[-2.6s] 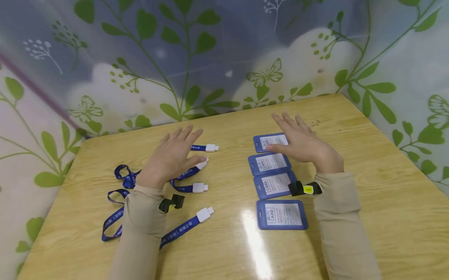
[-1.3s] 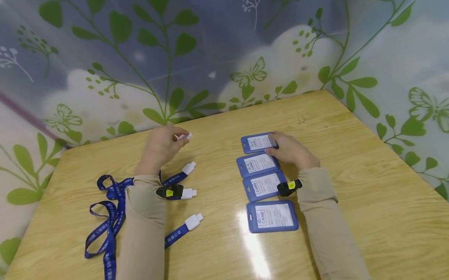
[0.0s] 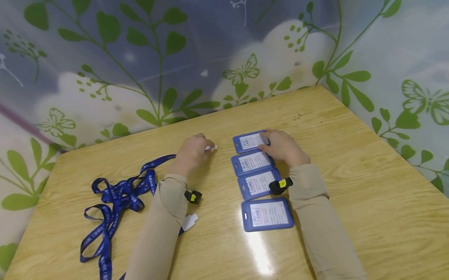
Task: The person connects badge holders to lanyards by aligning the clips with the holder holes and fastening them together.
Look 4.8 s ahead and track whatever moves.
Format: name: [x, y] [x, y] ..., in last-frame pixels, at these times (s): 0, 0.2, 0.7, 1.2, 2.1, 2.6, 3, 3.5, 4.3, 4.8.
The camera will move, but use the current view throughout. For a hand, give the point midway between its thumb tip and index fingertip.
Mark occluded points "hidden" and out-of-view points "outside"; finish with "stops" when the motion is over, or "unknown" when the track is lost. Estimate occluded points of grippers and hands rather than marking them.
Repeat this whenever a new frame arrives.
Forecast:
blue lanyard with white clip: [160, 161] [163, 161] [168, 165] [170, 166] [172, 169] [174, 167] [175, 164] [175, 164] [195, 155] [195, 155]
blue lanyard with white clip: [172, 179] [172, 179] [172, 179] [172, 179] [172, 179] [172, 179] [172, 179] [172, 179] [172, 179] [177, 169]
left hand: [215, 149] [218, 150] [221, 148] [225, 151] [231, 151] [226, 151] [226, 151] [226, 150] [190, 171] [190, 169]

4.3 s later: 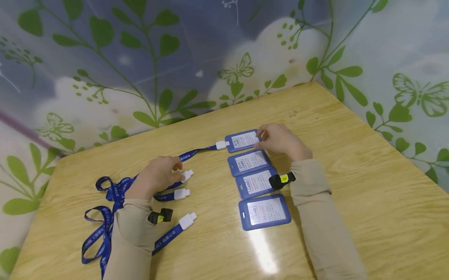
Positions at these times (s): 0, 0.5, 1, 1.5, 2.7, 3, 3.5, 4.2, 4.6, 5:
blue lanyard with white clip: [175, 177] [175, 169] [187, 163] [148, 178] [163, 180] [164, 180] [167, 178] [172, 177] [172, 177] [210, 168]
left hand: [188, 171] [188, 169] [199, 161] [210, 163] [217, 167] [218, 167] [219, 166] [220, 165] [222, 165] [216, 158]
right hand: [255, 142] [255, 155] stops

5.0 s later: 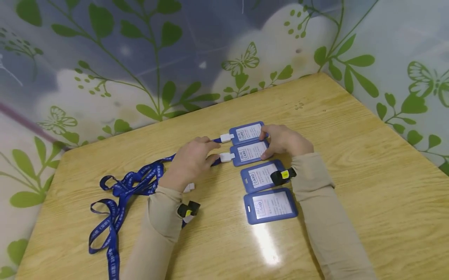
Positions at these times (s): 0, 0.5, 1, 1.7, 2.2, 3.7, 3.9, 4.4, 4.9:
blue lanyard with white clip: [215, 162] [184, 163] stops
blue lanyard with white clip: [188, 187] [188, 187] [176, 193] [192, 180] [206, 181] [163, 207] [163, 207] [206, 195] [212, 193]
blue badge holder: [250, 152] [251, 153] [241, 155] stops
blue badge holder: [263, 176] [263, 176] [263, 176] [260, 174] [257, 173] [247, 168] [250, 168] [251, 172] [253, 171]
left hand: [220, 152] [202, 165] [187, 188] [202, 175] [215, 175] [249, 180] [247, 180] [222, 170] [221, 167]
right hand: [260, 149] [260, 145] [267, 163] [266, 161] [264, 161] [252, 161] [253, 161] [257, 161] [260, 159]

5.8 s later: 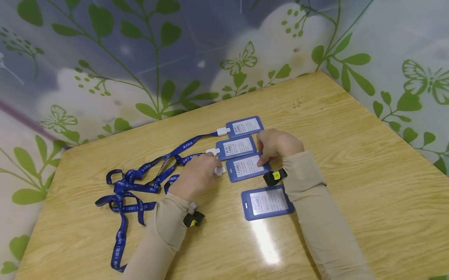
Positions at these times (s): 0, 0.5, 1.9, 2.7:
blue lanyard with white clip: [120, 243] [120, 243] [163, 236] [209, 201]
blue badge holder: [268, 202] [268, 202] [268, 203] [261, 196]
left hand: [221, 171] [226, 173] [190, 207] [218, 198]
right hand: [258, 156] [258, 156] [266, 186] [265, 189]

